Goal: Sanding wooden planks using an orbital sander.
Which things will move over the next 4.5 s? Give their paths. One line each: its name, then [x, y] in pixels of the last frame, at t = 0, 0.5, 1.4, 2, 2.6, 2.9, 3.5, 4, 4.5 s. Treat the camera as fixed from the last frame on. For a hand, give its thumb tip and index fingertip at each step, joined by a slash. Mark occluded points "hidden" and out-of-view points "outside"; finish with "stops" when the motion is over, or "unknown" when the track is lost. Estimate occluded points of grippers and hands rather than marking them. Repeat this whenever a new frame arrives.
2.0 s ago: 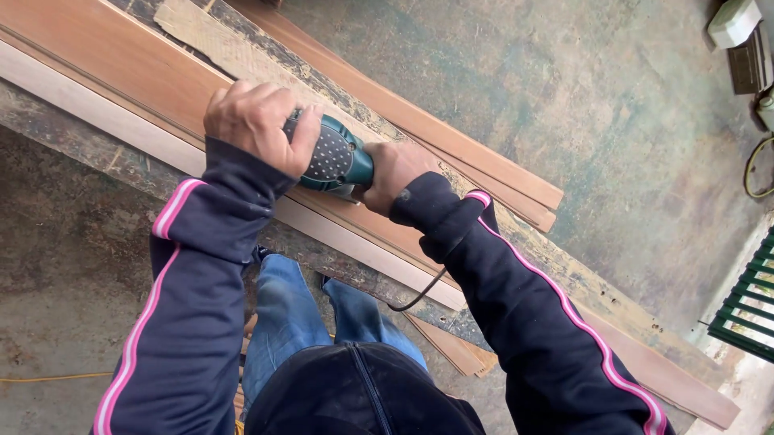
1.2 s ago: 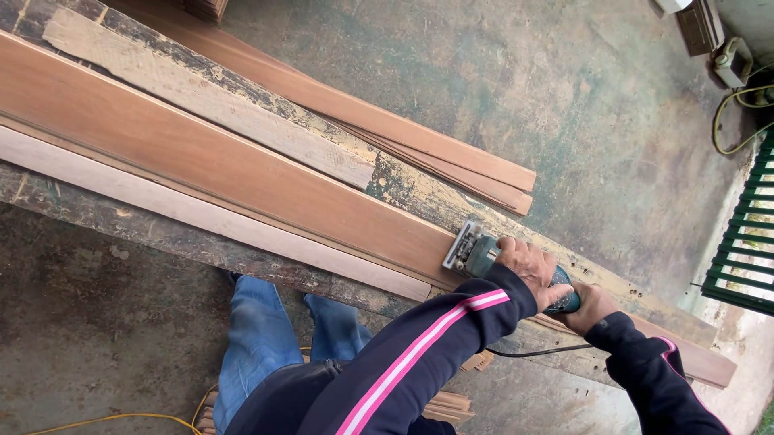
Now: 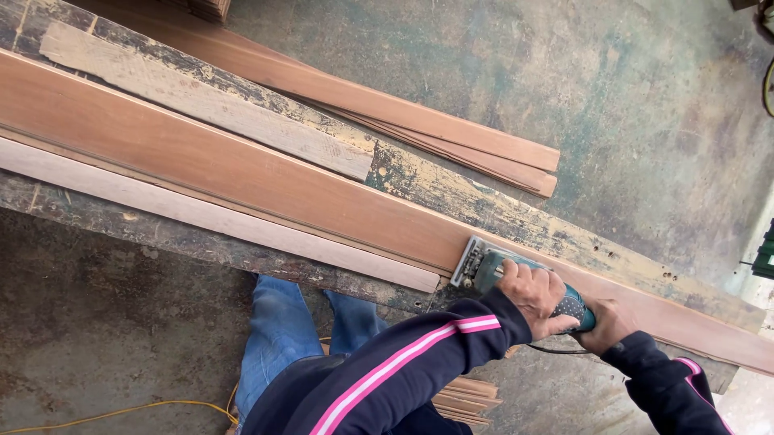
teal orbital sander: [522, 285] [382, 232] [468, 267] [268, 216] [40, 136] outside outside outside [323, 221]
left hand: [572, 322]/[544, 275] [395, 241]/[367, 205] [492, 286]/[466, 268] [251, 195]/[234, 193] outside outside outside outside [334, 192]/[318, 189]
right hand: [572, 326]/[578, 315] [435, 258]/[423, 229] [511, 302]/[522, 283] [320, 247]/[333, 220] [83, 167]/[108, 139] outside outside outside [345, 276]/[375, 269]

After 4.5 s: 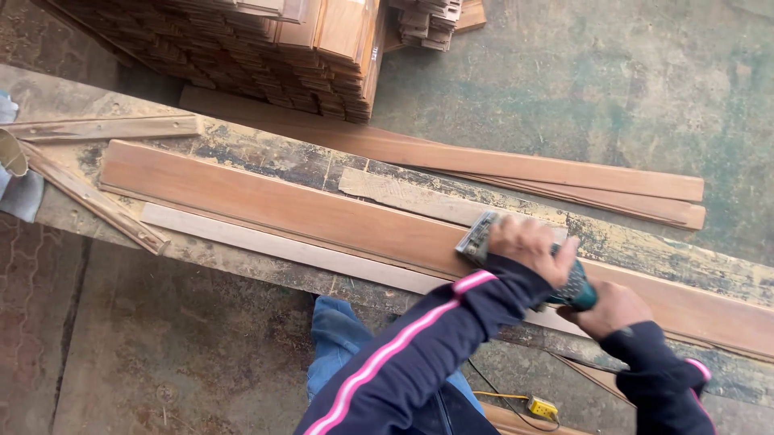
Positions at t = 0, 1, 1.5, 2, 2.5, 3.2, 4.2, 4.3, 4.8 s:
teal orbital sander: [538, 266] [315, 215] [108, 165] [192, 204] [472, 259] [467, 265] [114, 192] [134, 196] [363, 251]
left hand: [576, 245]/[547, 242] [289, 182]/[278, 197] [72, 129]/[77, 147] [159, 167]/[157, 181] [476, 241]/[457, 241] [471, 254]/[448, 252] [74, 161]/[87, 168] [100, 163]/[106, 173] [345, 230]/[335, 235]
right hand: [559, 312]/[580, 302] [350, 241]/[362, 217] [150, 186]/[165, 170] [231, 226]/[244, 206] [509, 296]/[528, 276] [516, 306]/[535, 288] [157, 218]/[172, 197] [167, 223]/[183, 202] [405, 286]/[422, 264]

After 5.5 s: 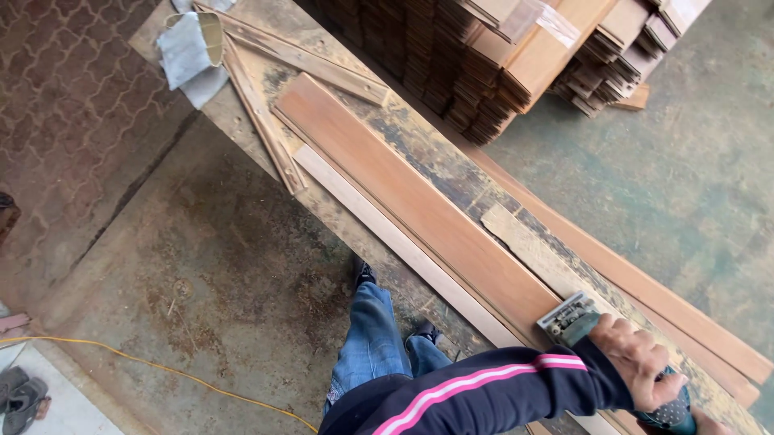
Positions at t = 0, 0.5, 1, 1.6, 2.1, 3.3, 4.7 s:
teal orbital sander: [623, 369] [450, 233] [290, 109] [282, 106] [277, 107] [629, 375] [264, 111]
left hand: [679, 386]/[646, 368] [448, 201]/[431, 204] [275, 60]/[275, 75] [271, 59]/[270, 68] [264, 61]/[262, 75] [684, 391]/[651, 375] [244, 77]/[251, 83]
right hand: [621, 399]/[640, 384] [475, 272]/[496, 253] [312, 146]/[335, 132] [303, 144]/[325, 127] [298, 145]/[320, 126] [646, 432]/[667, 426] [285, 148]/[304, 143]

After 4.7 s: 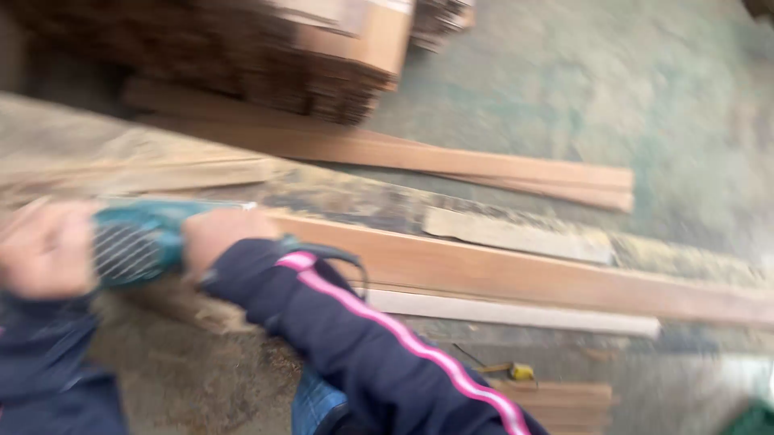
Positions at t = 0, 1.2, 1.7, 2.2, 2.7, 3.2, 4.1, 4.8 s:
teal orbital sander: [131, 244] [659, 299] [606, 294] [467, 268] [603, 300] [652, 305] [576, 305] [645, 292]
left hand: [73, 217]/[88, 216] [719, 301]/[697, 301] [647, 283]/[628, 279] [465, 236]/[452, 236] [638, 289]/[615, 288] [720, 308]/[694, 304] [591, 282]/[564, 281] [713, 292]/[683, 288]
right hand: [190, 275]/[208, 254] [675, 328]/[683, 314] [618, 318]/[623, 295] [490, 285]/[492, 259] [613, 315]/[621, 291] [676, 324]/[681, 304] [590, 323]/[598, 295] [669, 311]/[678, 289]

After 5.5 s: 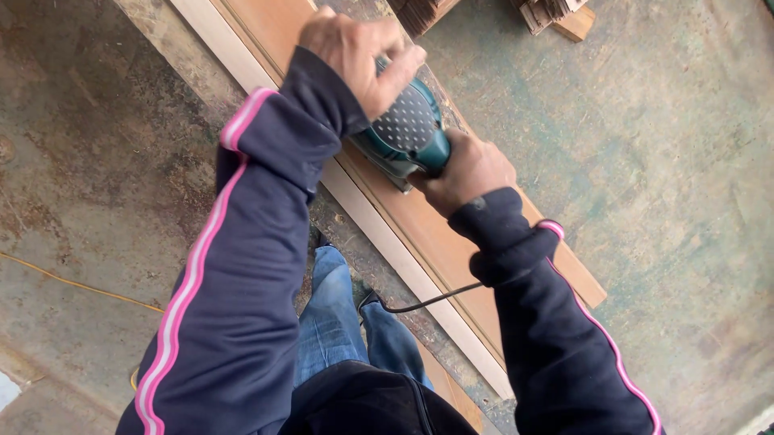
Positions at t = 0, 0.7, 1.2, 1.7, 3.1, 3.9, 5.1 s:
teal orbital sander: [399, 123] [583, 357] [505, 293] [281, 30] [534, 323] outside [445, 241]
left hand: [416, 51]/[388, 56] [651, 385]/[626, 357] [552, 291]/[532, 271] outside [599, 332]/[574, 323] outside [467, 206]/[451, 208]
right hand: [412, 178]/[437, 158] [570, 378]/[590, 375] [499, 315]/[527, 302] [294, 92]/[320, 69] [501, 316]/[510, 306] outside [455, 295]/[486, 288]

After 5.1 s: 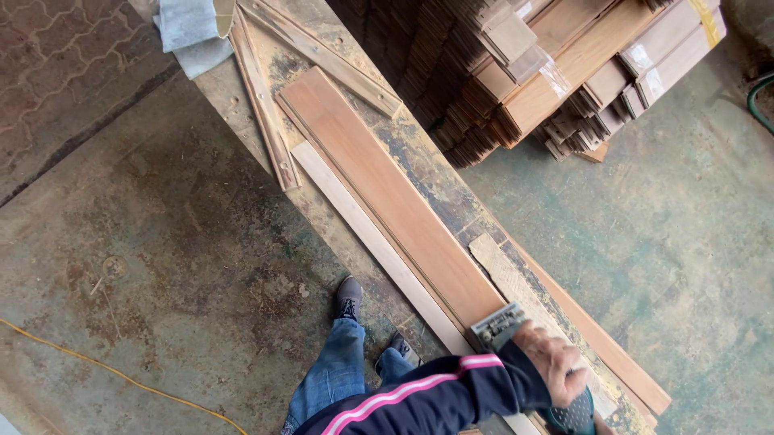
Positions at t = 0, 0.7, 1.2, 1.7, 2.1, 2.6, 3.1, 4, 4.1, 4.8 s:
teal orbital sander: [542, 377] [403, 183] [523, 361] [472, 286] [330, 91] [362, 131] [557, 348] [552, 392] [509, 362] outside
left hand: [583, 374]/[562, 367] [418, 125]/[402, 139] [558, 350]/[537, 347] [507, 254]/[480, 252] [333, 15]/[319, 36] [375, 59]/[354, 78] [608, 317]/[574, 309] [574, 375]/[559, 368] [514, 341]/[504, 333] outside
right hand: [546, 419]/[569, 408] [408, 227]/[430, 213] [531, 405]/[551, 393] [476, 312]/[492, 292] [341, 130]/[361, 115] [374, 175]/[391, 159] [552, 381]/[569, 368] [544, 419]/[550, 400] [524, 398]/[523, 384] outside

